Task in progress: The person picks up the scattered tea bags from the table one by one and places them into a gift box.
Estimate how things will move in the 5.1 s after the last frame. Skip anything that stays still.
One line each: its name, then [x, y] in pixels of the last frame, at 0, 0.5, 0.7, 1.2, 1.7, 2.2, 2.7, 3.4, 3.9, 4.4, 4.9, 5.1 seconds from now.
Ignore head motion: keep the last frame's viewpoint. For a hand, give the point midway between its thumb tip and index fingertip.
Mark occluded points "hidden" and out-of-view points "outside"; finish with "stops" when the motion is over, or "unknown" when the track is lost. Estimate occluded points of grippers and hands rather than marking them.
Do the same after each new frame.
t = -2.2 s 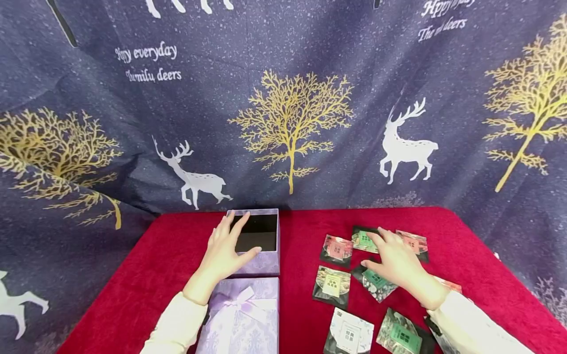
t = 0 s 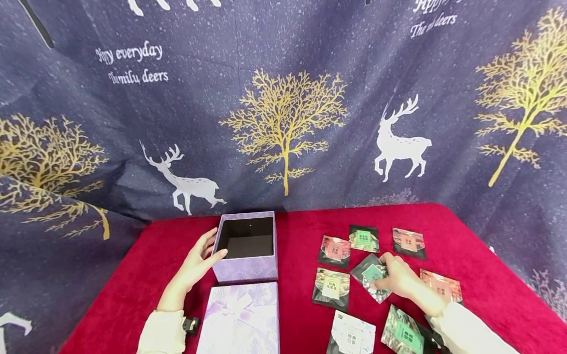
dark tea bag with teal label: [371, 276] [372, 275] [373, 275] [378, 268] [376, 255] [366, 244] [345, 235] [315, 225] [292, 227] [272, 225] [255, 227] [250, 226]
right hand: [377, 278] [377, 270] [378, 270] [385, 266] [384, 255] [376, 243] [356, 233] [326, 225] [304, 224] [284, 221] [266, 222] [261, 221]

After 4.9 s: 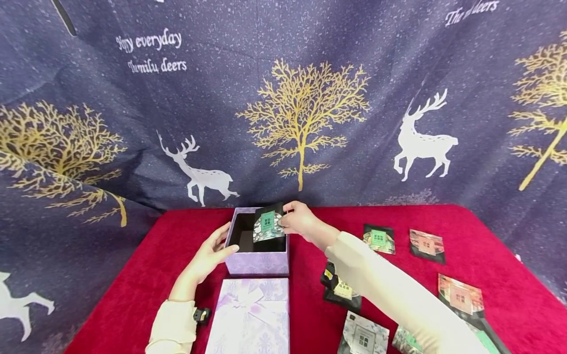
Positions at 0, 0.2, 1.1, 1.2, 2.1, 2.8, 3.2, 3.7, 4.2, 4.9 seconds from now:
dark tea bag with teal label: [268, 222] [264, 221] [267, 247] stops
right hand: [280, 217] [275, 216] [271, 223] [273, 223] [323, 251] [347, 271] [354, 278] [355, 284] stops

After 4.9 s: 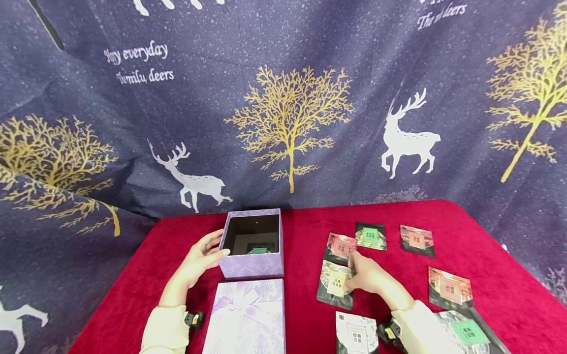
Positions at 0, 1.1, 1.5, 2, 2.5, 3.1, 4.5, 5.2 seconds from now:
tea bag with yellow label: [336, 284] [331, 272] [332, 268] [330, 255] [327, 248] [314, 236] [261, 218] [244, 232]
right hand: [348, 281] [342, 271] [345, 264] [343, 249] [340, 240] [325, 227] [271, 209] [252, 223]

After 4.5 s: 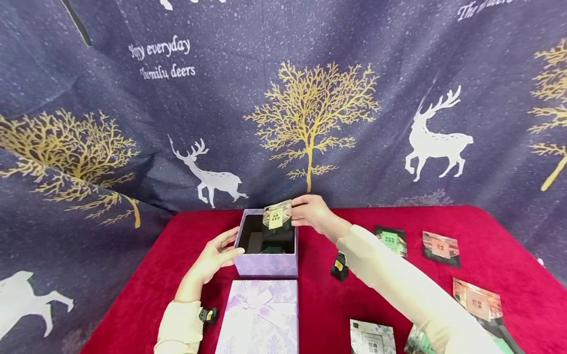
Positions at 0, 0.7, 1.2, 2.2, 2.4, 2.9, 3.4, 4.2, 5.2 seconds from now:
tea bag with yellow label: [277, 217] [261, 231] [268, 248] stops
white and black tea bag: [373, 340] [373, 340] [373, 340] [373, 340] [373, 340] [373, 340] [373, 340] [374, 343] [364, 324]
right hand: [288, 209] [269, 222] [271, 227] [309, 255] [321, 268] [360, 295] [383, 326] [387, 334] [377, 309]

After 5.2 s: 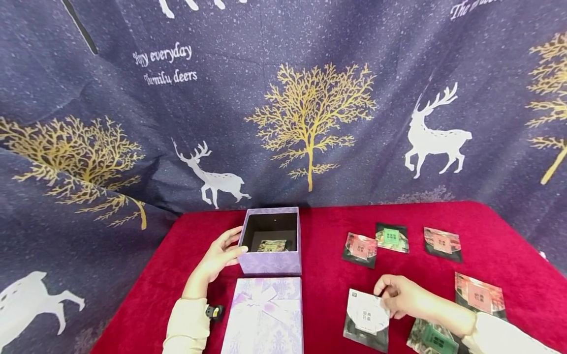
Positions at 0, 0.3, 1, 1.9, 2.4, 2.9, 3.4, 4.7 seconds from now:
white and black tea bag: [367, 320] [362, 310] [353, 305] [331, 273] [313, 250] [295, 233] [282, 226] [259, 232]
right hand: [379, 304] [377, 296] [364, 290] [343, 257] [328, 236] [309, 220] [295, 213] [269, 220]

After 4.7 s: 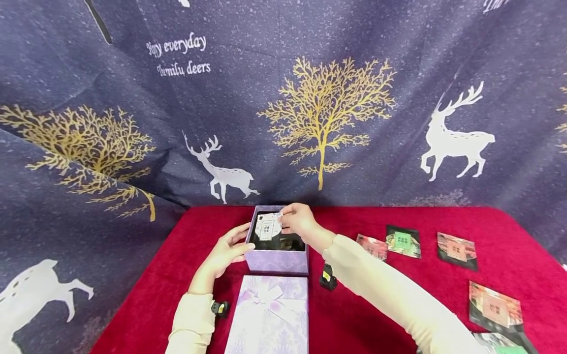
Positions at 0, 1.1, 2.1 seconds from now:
white and black tea bag: [268, 230] [274, 243] [276, 244]
right hand: [278, 218] [282, 234] [331, 264]

